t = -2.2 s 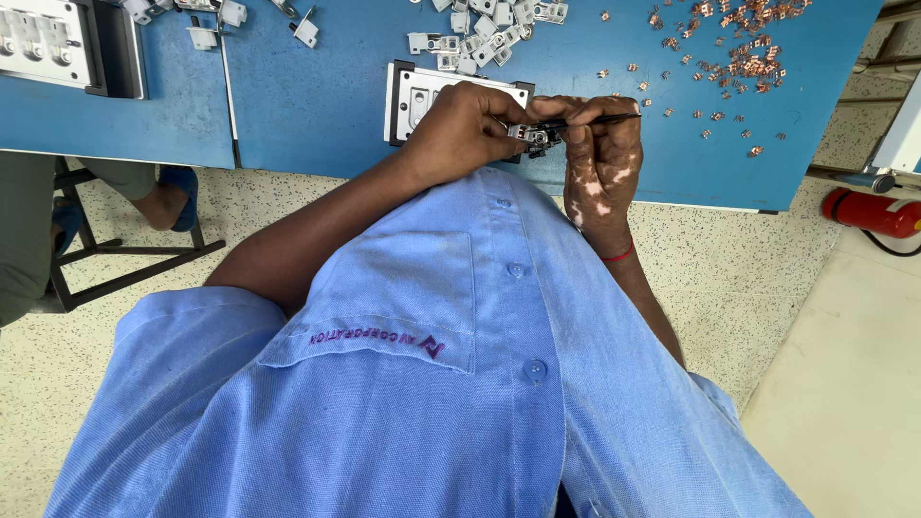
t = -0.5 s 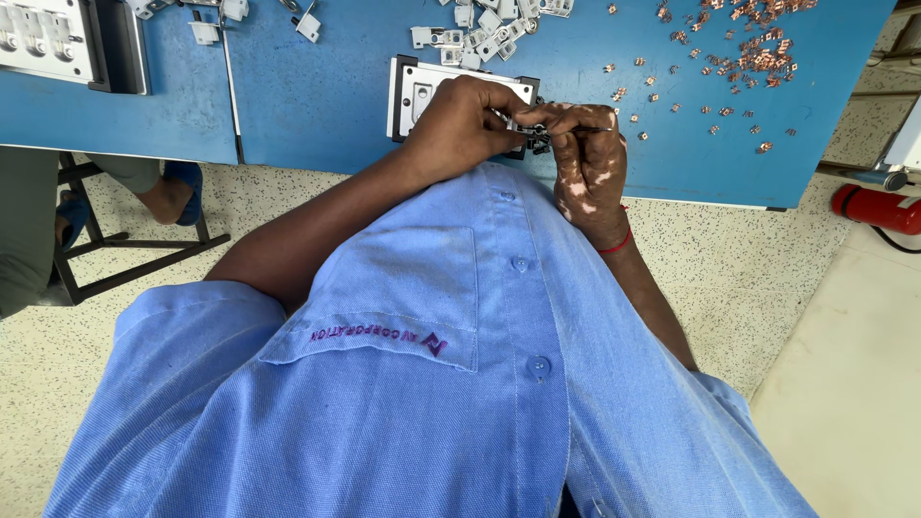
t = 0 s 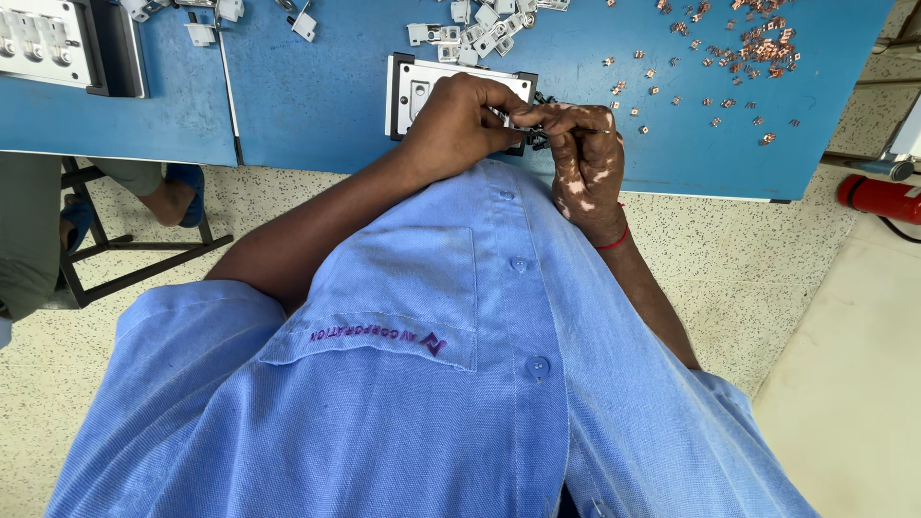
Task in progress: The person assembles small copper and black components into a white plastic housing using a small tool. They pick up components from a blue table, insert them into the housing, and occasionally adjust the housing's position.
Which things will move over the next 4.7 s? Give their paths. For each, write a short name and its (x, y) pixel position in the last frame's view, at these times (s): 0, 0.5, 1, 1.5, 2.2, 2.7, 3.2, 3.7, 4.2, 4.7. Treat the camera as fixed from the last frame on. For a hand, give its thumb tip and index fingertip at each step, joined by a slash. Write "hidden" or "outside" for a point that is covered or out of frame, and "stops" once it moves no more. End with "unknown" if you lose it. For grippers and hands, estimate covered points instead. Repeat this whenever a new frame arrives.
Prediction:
white five-slot jig plate: (460, 102) (460, 102) (460, 102) (460, 102) (460, 102) (453, 88) (440, 93) (190, 69) (169, 59) (173, 50)
small white plastic housing: (518, 124) (516, 124) (510, 123) (474, 117) (419, 83) (415, 79) (403, 85) (156, 59) hidden hidden
black tweezers: (573, 129) (570, 130) (561, 128) (565, 120) (597, 114) (602, 106) (603, 103) (607, 108) (614, 110) (616, 112)
left hand: (520, 139)/(524, 115) (517, 140)/(526, 120) (519, 142)/(519, 122) (482, 132)/(484, 108) (417, 98)/(419, 63) (413, 99)/(412, 52) (426, 104)/(445, 107) (178, 77)/(197, 78) (140, 62)/(165, 62) (168, 64)/(175, 64)
right hand: (551, 127)/(553, 126) (546, 129)/(544, 127) (534, 129)/(534, 127) (547, 129)/(543, 124) (592, 110)/(585, 113) (595, 104)/(590, 106) (591, 106)/(587, 102) (595, 108)/(592, 106) (608, 106)/(604, 104) (608, 110)/(604, 109)

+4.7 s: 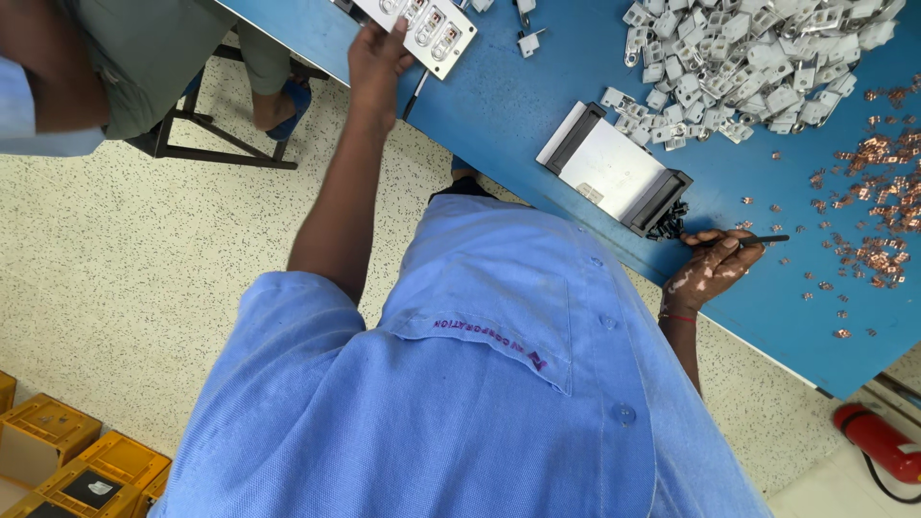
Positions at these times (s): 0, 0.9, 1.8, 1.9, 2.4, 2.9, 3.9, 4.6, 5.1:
white five-slot jig plate: (417, 16) (393, 3) stops
black tweezers: (744, 242) (732, 262) (695, 242) (730, 216) (775, 273) (732, 226) (797, 256) (832, 289) (819, 280)
left hand: (402, 23)/(403, 24) (525, 167)/(504, 173) (534, 152)/(524, 150) (542, 139)/(530, 144) (557, 130)/(540, 139) (540, 122)/(525, 135) (536, 119)/(523, 129) (537, 107)/(524, 125) (539, 103)/(524, 123)
right hand: (739, 237)/(732, 233) (726, 253)/(720, 251) (709, 239)/(723, 231) (721, 221)/(713, 216) (765, 265)/(757, 262) (726, 229)/(742, 231) (780, 255)/(799, 252) (836, 303)/(836, 295) (813, 294)/(824, 288)

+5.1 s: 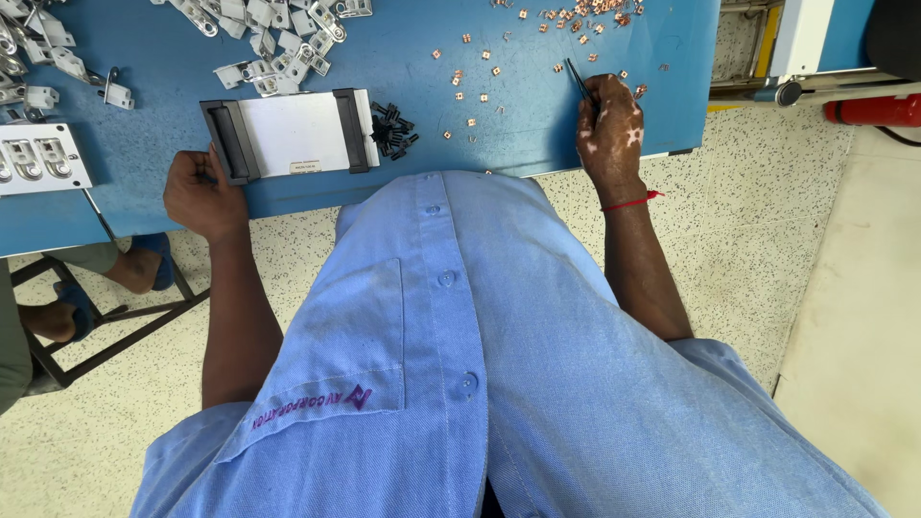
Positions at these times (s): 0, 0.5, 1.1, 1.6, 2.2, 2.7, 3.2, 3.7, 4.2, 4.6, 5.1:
black tweezers: (580, 85) (524, 178) (533, 175) (509, 134) (607, 65) (582, 30) (551, 42) (499, 67) (508, 69) (515, 71) (510, 84)
small copper contact: (488, 171) (488, 171) (488, 171) (490, 142) stops
right hand: (587, 102)/(590, 89) (516, 187)/(504, 173) (542, 169)/(535, 174) (516, 134)/(509, 130) (613, 72)/(615, 61) (600, 38)/(592, 26) (568, 46)/(561, 38) (500, 88)/(508, 66) (506, 85)/(525, 71) (511, 92)/(524, 82) (510, 102)/(517, 85)

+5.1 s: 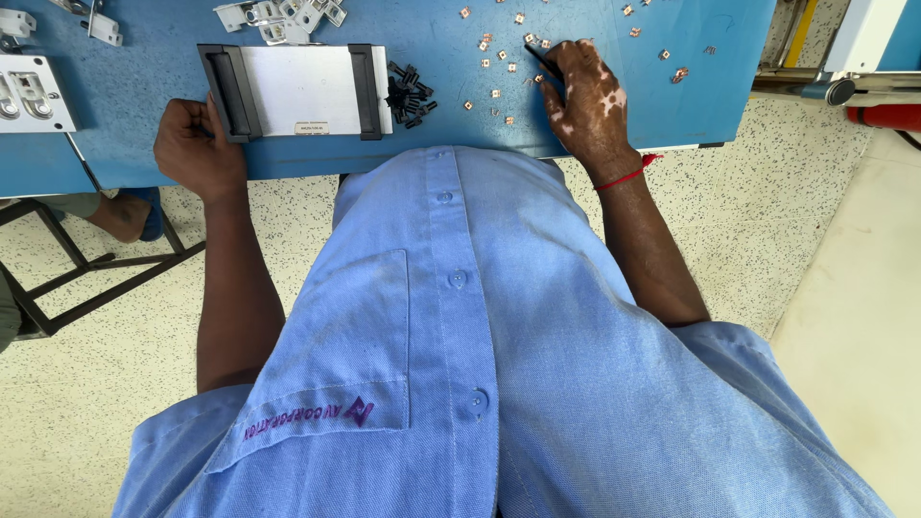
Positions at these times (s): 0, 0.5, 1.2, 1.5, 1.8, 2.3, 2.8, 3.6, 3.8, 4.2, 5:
black tweezers: (547, 63) (547, 72) (584, 35) (570, 49) (561, 37) (546, 18) outside (499, 35) (517, 31) (551, 22) (507, 66)
right hand: (545, 84)/(556, 66) (540, 87)/(544, 71) (599, 55)/(598, 33) (590, 62)/(579, 55) (595, 13)/(586, 14) outside/(570, 1) (553, 2)/(558, 0) (529, 37)/(516, 27) (562, 12)/(565, 13) (570, 40)/(567, 14) (540, 84)/(529, 64)

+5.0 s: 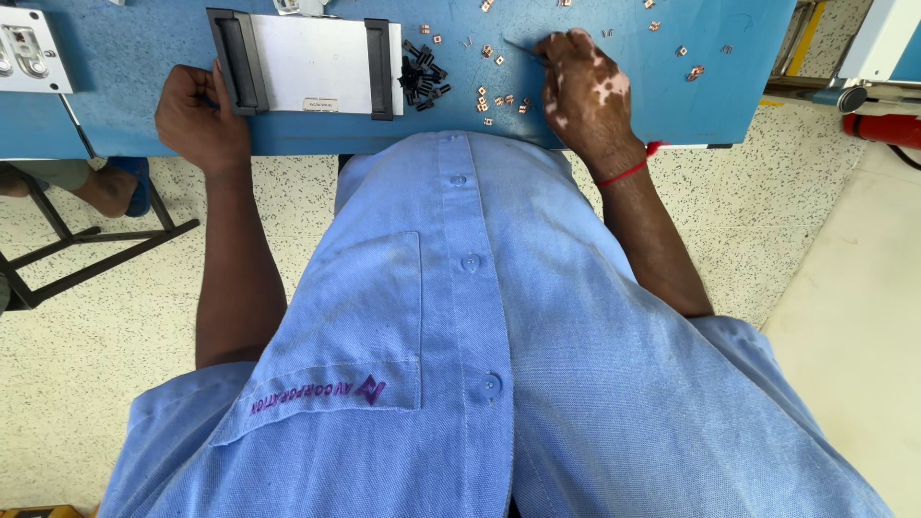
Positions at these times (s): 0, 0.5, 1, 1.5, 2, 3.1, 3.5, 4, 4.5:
black tweezers: (530, 52) (508, 66) (531, 80) (528, 87) (557, 52) (507, 64) (512, 71) (515, 90) (518, 88)
right hand: (562, 72)/(552, 51) (537, 82)/(525, 64) (554, 91)/(541, 74) (554, 101)/(539, 82) (579, 67)/(571, 47) (538, 80)/(523, 58) (540, 83)/(526, 69) (541, 97)/(529, 85) (544, 93)/(530, 80)

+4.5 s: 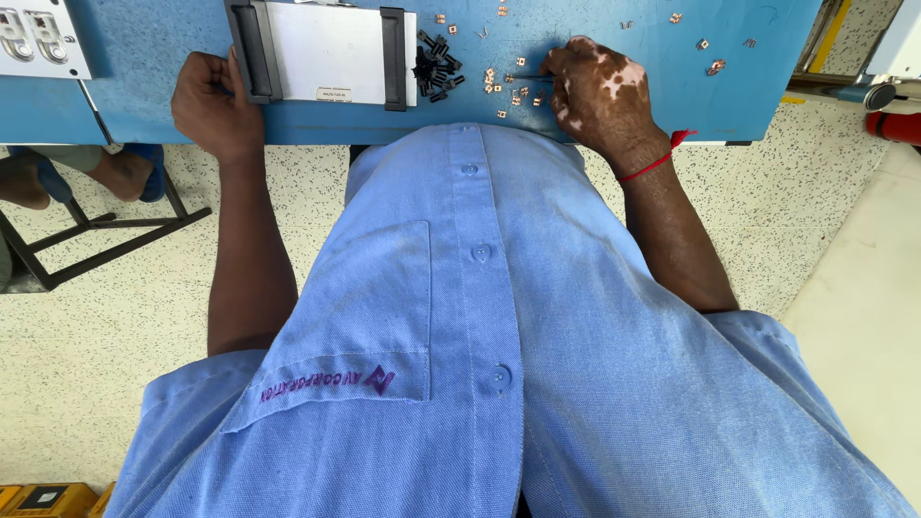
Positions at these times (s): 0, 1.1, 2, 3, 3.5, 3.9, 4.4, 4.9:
black tweezers: (537, 78) hidden hidden (554, 82) (572, 76) (565, 89) (557, 91) (540, 94)

